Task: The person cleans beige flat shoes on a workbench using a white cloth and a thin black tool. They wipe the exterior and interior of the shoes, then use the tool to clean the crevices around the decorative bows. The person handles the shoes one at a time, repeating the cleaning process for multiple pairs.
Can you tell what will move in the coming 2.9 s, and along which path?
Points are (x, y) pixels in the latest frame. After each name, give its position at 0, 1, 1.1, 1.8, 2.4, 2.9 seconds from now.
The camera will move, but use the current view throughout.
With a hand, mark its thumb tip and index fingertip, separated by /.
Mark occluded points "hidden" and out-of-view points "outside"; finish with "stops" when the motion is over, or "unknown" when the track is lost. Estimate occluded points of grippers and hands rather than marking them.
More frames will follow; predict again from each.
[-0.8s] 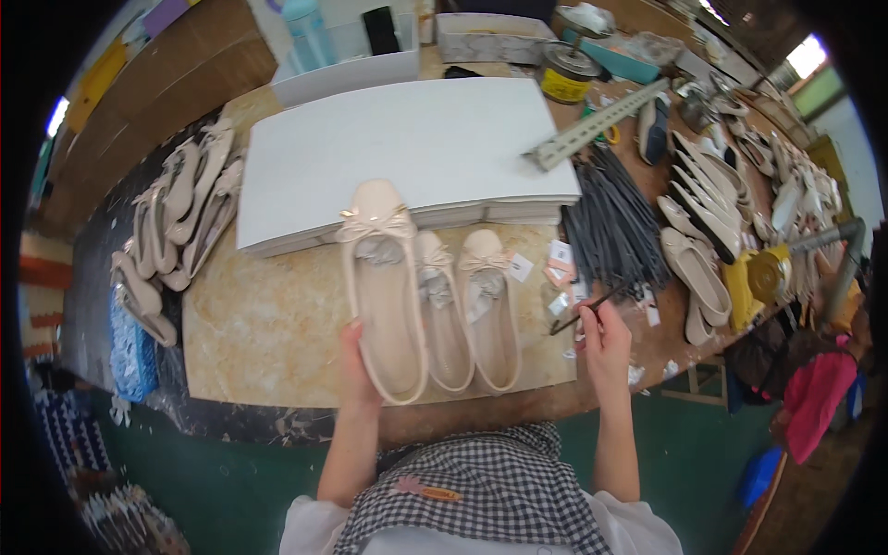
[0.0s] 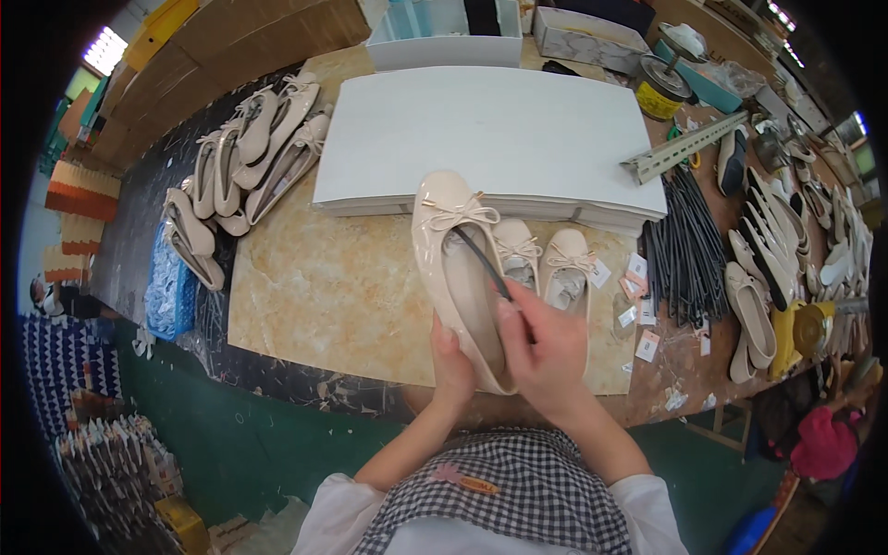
beige flat shoe with bow: (461, 277) (378, 299) stops
beige flat shoe with bow: (519, 269) (478, 262) (476, 263) (449, 311) (423, 316) (423, 316)
beige flat shoe with bow: (568, 289) (568, 289) (568, 289) (568, 289) (537, 304) (490, 272)
thin black stick: (487, 265) (367, 313) stops
thin black stick: hidden (522, 292) (517, 291) (466, 310) (425, 325) (425, 325)
thin black stick: hidden hidden hidden hidden (652, 288) (522, 286)
left hand: (439, 320)/(452, 289) (460, 293)/(467, 273) (461, 294)/(466, 273) (452, 323)/(426, 283) (500, 317)/(507, 299) (472, 313)/(458, 267)
right hand: (501, 312)/(498, 282) (548, 352)/(547, 318) (544, 349)/(541, 316) (627, 295)/(623, 280) (631, 299)/(639, 286) (552, 345)/(535, 317)

